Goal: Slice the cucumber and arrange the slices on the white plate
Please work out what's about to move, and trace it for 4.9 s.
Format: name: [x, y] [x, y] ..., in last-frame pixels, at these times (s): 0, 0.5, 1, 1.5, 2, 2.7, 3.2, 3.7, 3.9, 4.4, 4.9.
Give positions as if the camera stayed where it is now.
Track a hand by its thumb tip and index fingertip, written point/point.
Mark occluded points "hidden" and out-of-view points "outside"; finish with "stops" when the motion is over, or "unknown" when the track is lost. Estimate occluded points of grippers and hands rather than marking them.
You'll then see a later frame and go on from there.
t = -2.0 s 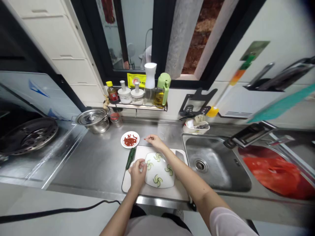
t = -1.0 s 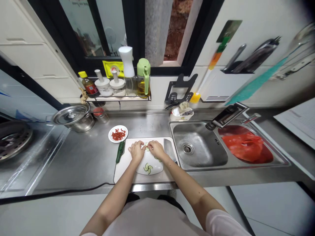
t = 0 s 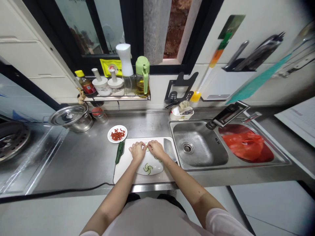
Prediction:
red chili piece: hidden hidden hidden hidden hidden hidden hidden hidden [118, 130] [127, 136] [145, 145]
left hand: [145, 145]/[145, 146] [146, 146]/[145, 146] [145, 146]/[144, 146] [145, 146]/[144, 146] [142, 145]/[141, 144] [131, 151]/[131, 150] [127, 153]/[127, 153] [126, 154]/[125, 153] [127, 153]/[126, 153] [125, 142]/[126, 141] [142, 145]/[143, 146]
right hand: [149, 146]/[148, 147] [149, 146]/[148, 146] [150, 145]/[149, 146] [149, 146]/[149, 146] [152, 143]/[151, 144] [130, 134]/[129, 134] [121, 131]/[119, 131] [119, 130]/[119, 131] [119, 129]/[119, 130] [128, 136]/[129, 136] [147, 144]/[147, 145]

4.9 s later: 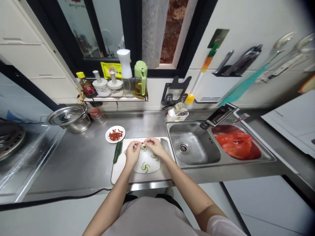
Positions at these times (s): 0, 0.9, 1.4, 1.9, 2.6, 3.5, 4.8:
red chili piece: [143, 143] [155, 154] stops
left hand: [140, 143]/[141, 144] [151, 151]/[151, 151] [154, 153]/[152, 154] [155, 153]/[153, 154] [154, 153]/[152, 153] [155, 154]/[153, 154] [139, 153]/[137, 153]
right hand: [145, 142]/[145, 143] [158, 154]/[158, 155] [157, 155]/[157, 156] [157, 154]/[157, 156] [159, 153]/[159, 152] [157, 155]/[158, 154] [158, 147]/[158, 149]

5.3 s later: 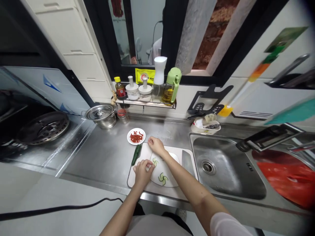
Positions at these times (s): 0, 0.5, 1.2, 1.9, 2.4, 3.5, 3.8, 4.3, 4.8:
red chili piece: hidden hidden hidden [147, 139] [174, 156] [164, 175] [164, 176] [163, 178] [163, 179]
left hand: [152, 165]/[152, 165] [147, 166]/[147, 167] [145, 166]/[145, 166] [151, 162]/[151, 163] [152, 163]/[152, 163] [161, 174]/[161, 173] [161, 175]/[161, 176] stops
right hand: [149, 142]/[148, 142] [137, 136]/[135, 137] [136, 135]/[136, 136] [147, 139]/[147, 139] [175, 157]/[175, 158] [166, 177]/[164, 176] [166, 176]/[164, 176] [166, 179]/[165, 179] [165, 180]/[165, 182]

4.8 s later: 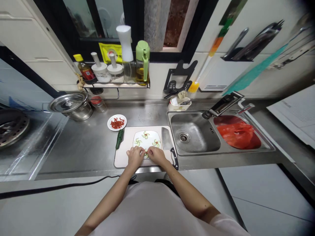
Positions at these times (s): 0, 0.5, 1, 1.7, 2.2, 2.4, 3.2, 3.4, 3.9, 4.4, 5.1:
left hand: [144, 151]/[144, 152] [145, 151]/[144, 153] [145, 151]/[144, 153] [144, 150]/[144, 151] [145, 151]/[144, 152] [145, 151]/[144, 152] [143, 150]/[143, 150] [141, 145]/[141, 145] [139, 144]/[139, 143] [135, 143]/[137, 143] [127, 144]/[128, 144]
right hand: [149, 152]/[149, 154] [149, 152]/[149, 154] [148, 152]/[148, 153] [150, 150]/[149, 150] [148, 152]/[148, 152] [148, 152]/[148, 152] [152, 148]/[152, 149] [153, 145]/[153, 146] [144, 130]/[144, 131] [122, 122]/[121, 124] [116, 121]/[116, 121]

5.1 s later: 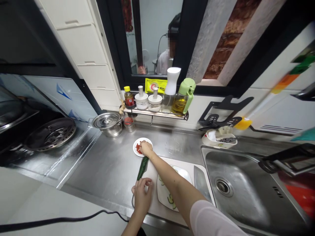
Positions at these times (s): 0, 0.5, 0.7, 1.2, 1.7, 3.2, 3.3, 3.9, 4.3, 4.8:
red chili piece: hidden [144, 144] [150, 152] [183, 214] [188, 226] [169, 192] [169, 192] [172, 193] [172, 193] [171, 190]
left hand: [150, 183]/[151, 182] [151, 181]/[152, 180] [150, 177]/[149, 172] [164, 182]/[166, 179] [165, 186]/[166, 186] [160, 178]/[159, 177] stops
right hand: [141, 147]/[140, 146] [144, 142]/[145, 144] [149, 148]/[150, 150] [167, 183]/[168, 184] [169, 188]/[169, 187] [165, 180]/[164, 181] [165, 180]/[163, 181] [167, 181]/[165, 180] [165, 180]/[165, 181] [165, 179]/[164, 180]

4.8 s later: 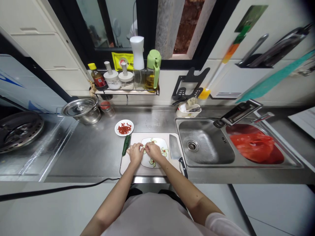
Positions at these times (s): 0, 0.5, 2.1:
left hand: [143, 147]/[142, 146] [142, 147]/[142, 146] [141, 156]/[138, 149]
right hand: [147, 147]/[147, 149] [148, 146]/[147, 147] [174, 158]/[177, 156]

